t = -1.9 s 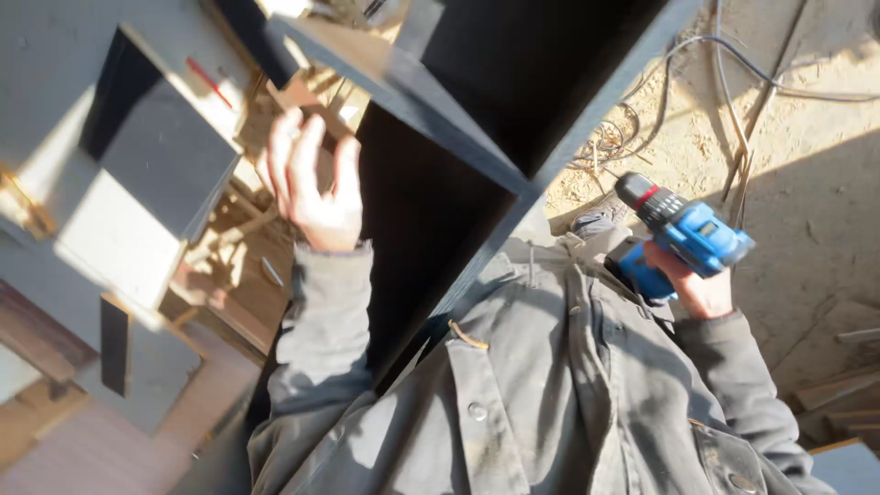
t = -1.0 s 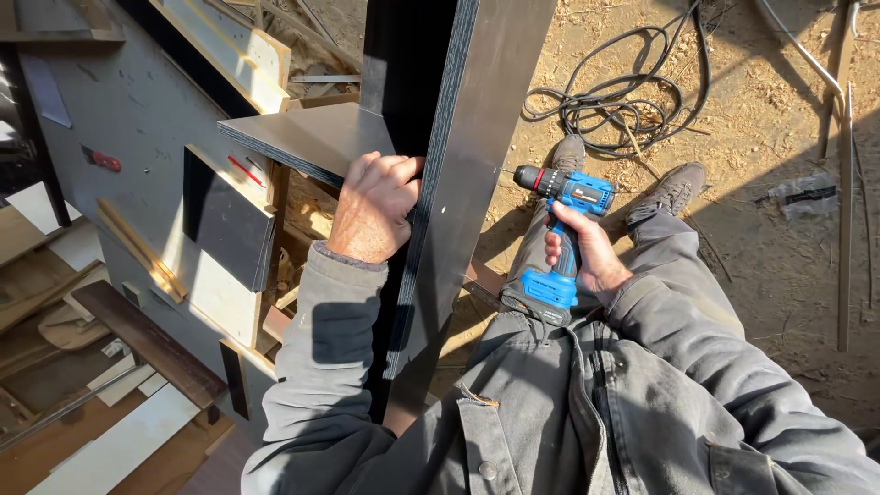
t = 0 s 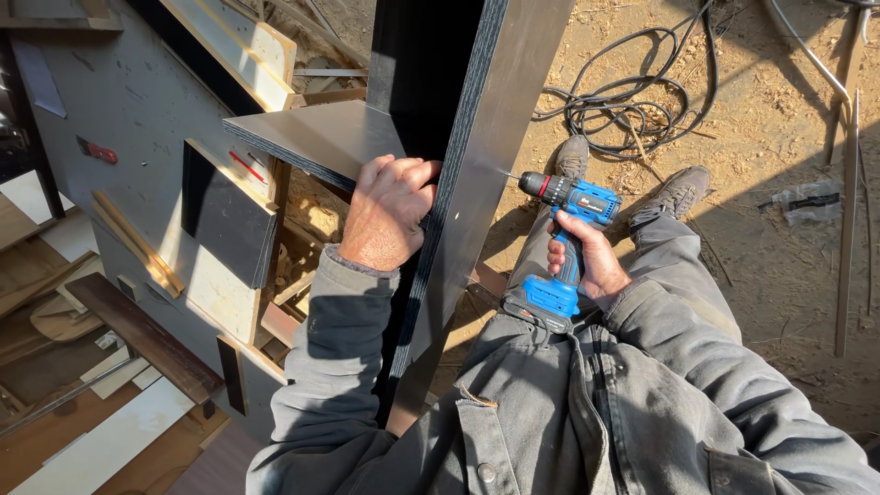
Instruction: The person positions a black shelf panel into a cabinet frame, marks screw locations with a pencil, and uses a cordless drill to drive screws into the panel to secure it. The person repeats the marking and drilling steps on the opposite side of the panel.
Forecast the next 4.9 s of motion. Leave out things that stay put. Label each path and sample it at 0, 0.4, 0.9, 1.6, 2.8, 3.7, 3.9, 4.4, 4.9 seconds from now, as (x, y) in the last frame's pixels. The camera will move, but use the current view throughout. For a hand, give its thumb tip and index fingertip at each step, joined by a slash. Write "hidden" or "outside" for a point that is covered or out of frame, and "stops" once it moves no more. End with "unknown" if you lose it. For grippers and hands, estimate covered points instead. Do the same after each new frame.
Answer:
blue cordless drill: (569, 227) (571, 225) (574, 230) (581, 234) (593, 232) (582, 230) (585, 231) (586, 223) (596, 221)
black shelf panel: (327, 140) (329, 138) (327, 142) (327, 142) (345, 157) (409, 162) (422, 166) (400, 145) (400, 145)
left hand: (416, 216)/(431, 192) (419, 216)/(433, 192) (414, 213)/(432, 196) (413, 213)/(431, 196) (320, 198)/(337, 181) (415, 235)/(409, 211) (386, 235)/(370, 204) (520, 231)/(525, 219) (517, 170)/(527, 166)
right hand: (563, 214)/(552, 231) (563, 212)/(554, 229) (568, 216)/(559, 233) (577, 220)/(567, 237) (586, 219)/(571, 235) (581, 215)/(565, 232) (582, 214)/(566, 232) (581, 210)/(567, 226) (589, 210)/(576, 228)

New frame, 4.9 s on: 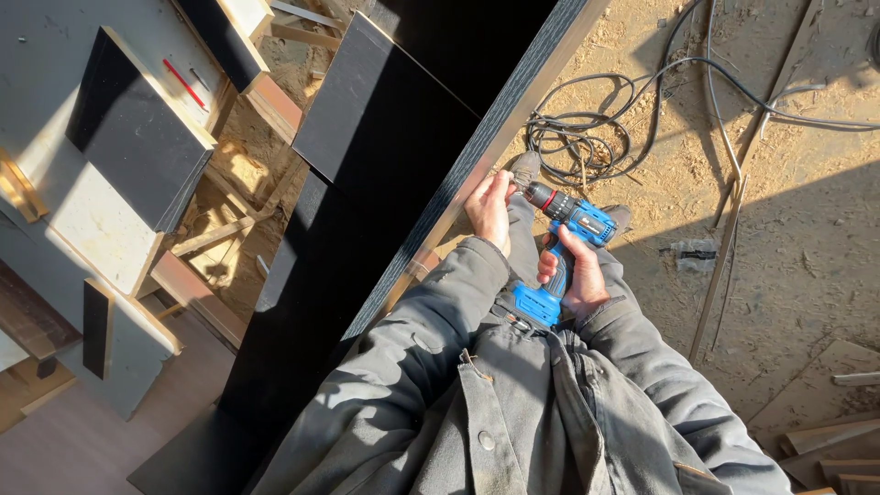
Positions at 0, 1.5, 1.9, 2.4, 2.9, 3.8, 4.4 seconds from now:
blue cordless drill: (568, 239) (753, 300) (726, 252) (619, 314) (574, 409) outside outside
left hand: (501, 173)/(509, 171) (485, 58)/(472, 58) (392, 102)/(384, 127) (411, 464)/(414, 478) outside outside outside
right hand: (565, 228)/(547, 241) (733, 292)/(717, 292) (694, 257)/(695, 251) (611, 335)/(620, 333) (588, 430)/(579, 410) outside outside

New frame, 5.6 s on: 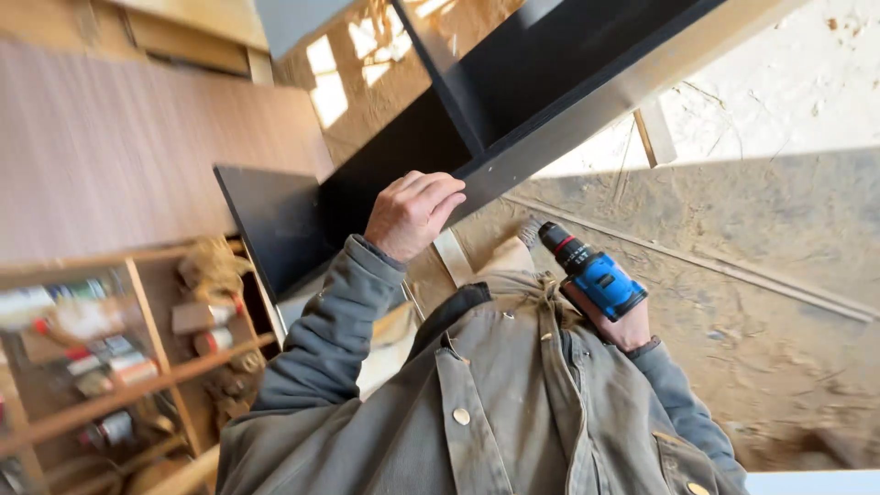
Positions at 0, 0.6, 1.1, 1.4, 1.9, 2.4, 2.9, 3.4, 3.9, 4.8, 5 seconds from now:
blue cordless drill: (598, 278) (530, 239) (521, 236) (519, 236) (524, 233) (521, 235) (521, 236) (522, 237) (527, 245) (531, 252) (539, 263)
black shelf panel: (443, 76) (433, 46) (436, 54) (436, 54) (436, 53) (438, 52) (441, 51) (443, 51) (445, 50) (457, 42) (457, 42)
left hand: (460, 196)/(458, 185) (470, 129)/(493, 122) (473, 144)/(484, 136) (472, 141)/(484, 135) (473, 143)/(485, 135) (473, 140)/(485, 132) (475, 143)/(485, 133) (474, 141)/(484, 132) (473, 140)/(483, 132) (492, 170)/(504, 159) (493, 173)/(503, 162)
right hand: (572, 285)/(580, 274) (506, 245)/(520, 224) (495, 244)/(505, 233) (494, 241)/(505, 234) (499, 242)/(508, 230) (498, 242)/(504, 232) (496, 244)/(502, 235) (498, 248)/(503, 237) (501, 254)/(509, 247) (509, 258)/(519, 247) (516, 269)/(530, 258)

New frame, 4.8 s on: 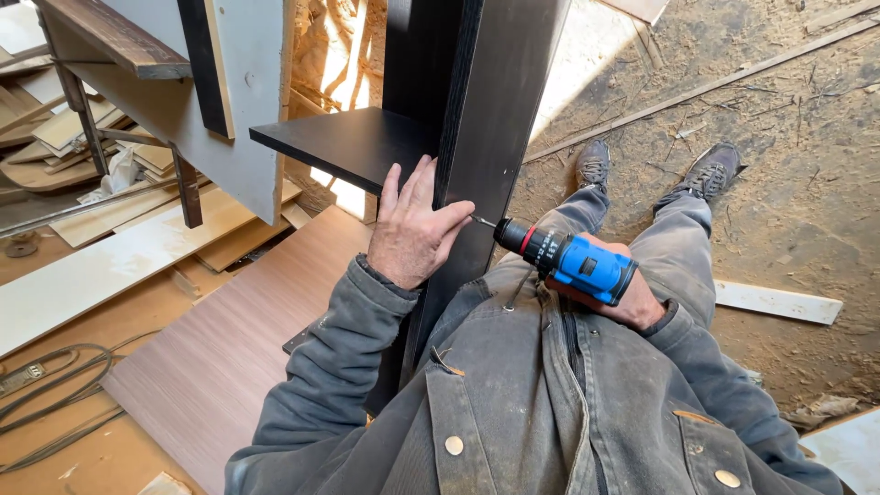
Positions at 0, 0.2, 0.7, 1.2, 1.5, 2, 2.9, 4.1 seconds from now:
blue cordless drill: (573, 264) (595, 264) (587, 205) (569, 216) (568, 215) (568, 213) (568, 215) (576, 215)
black shelf panel: (351, 146) (351, 146) (351, 146) (351, 146) (351, 146) (341, 129) (340, 135) (356, 126)
small metal screw: (474, 217) (475, 216) (379, 182) (380, 196) (389, 195) hidden hidden hidden
left hand: (466, 220)/(469, 201) (470, 221)/(470, 205) (418, 184)/(416, 172) (398, 195)/(419, 172) (414, 216)/(422, 176) (430, 203)/(430, 187) (426, 205)/(425, 192) (419, 194)/(428, 173)
right hand: (555, 286)/(556, 268) (573, 288)/(580, 266) (567, 220)/(572, 208) (553, 230)/(553, 221) (551, 232)/(552, 224) (549, 229)/(553, 215) (550, 230)/(553, 220) (558, 228)/(562, 219)

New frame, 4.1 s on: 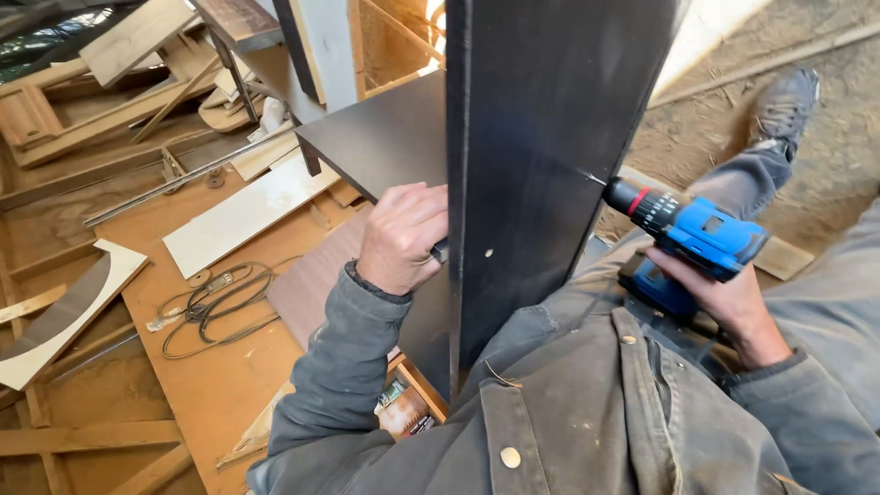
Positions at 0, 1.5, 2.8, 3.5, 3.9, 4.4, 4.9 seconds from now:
blue cordless drill: (687, 241) (685, 240) (767, 282) (697, 251) (690, 248) stops
black shelf panel: (385, 138) (401, 172) (440, 193) (399, 153) (398, 143) stops
left hand: (447, 228)/(456, 207) (435, 250)/(455, 227) (481, 266)/(487, 249) (420, 252)/(454, 228) (418, 246)/(456, 223) (421, 240)/(458, 223) (423, 240)/(459, 227)
right hand: (654, 257)/(664, 242) (651, 255)/(660, 240) (716, 281)/(716, 280) (666, 262)/(666, 257) (658, 259)/(658, 256) (653, 256)/(654, 250) (651, 259)/(658, 258)

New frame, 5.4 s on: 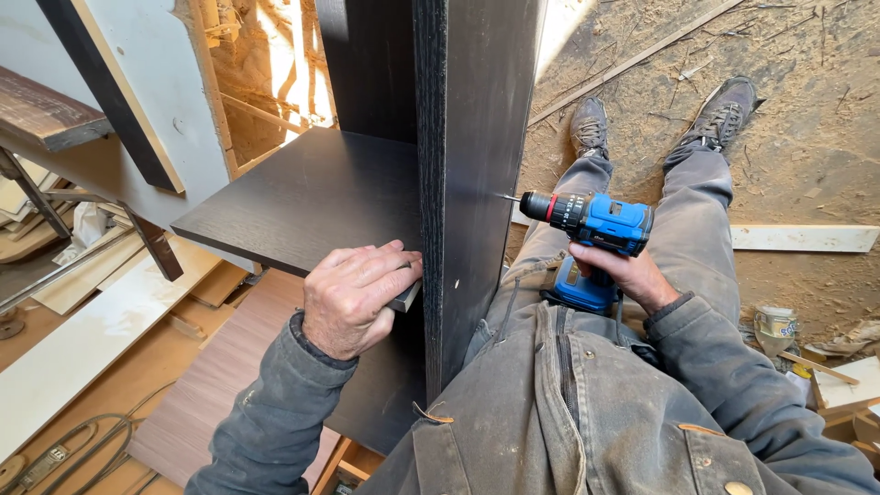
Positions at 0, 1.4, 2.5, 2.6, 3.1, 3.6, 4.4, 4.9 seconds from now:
blue cordless drill: (597, 231) (597, 229) (600, 228) (600, 227) (602, 229) (606, 231) (623, 235) (641, 233)
black shelf panel: (323, 203) (319, 207) (323, 211) (323, 210) (323, 213) (328, 216) (332, 221) (328, 233)
left hand: (376, 285)/(416, 262) (381, 283)/(416, 264) (386, 286)/(417, 268) (387, 287)/(417, 269) (393, 289)/(417, 275) (390, 290)/(415, 274) (392, 293)/(418, 275) (392, 300)/(413, 281)
right hand: (575, 247)/(575, 245) (576, 248)/(582, 248) (576, 246)/(579, 244) (577, 247)/(581, 246) (579, 250)/(583, 250) (582, 250)/(587, 248) (596, 255)/(602, 250) (606, 254)/(602, 236)

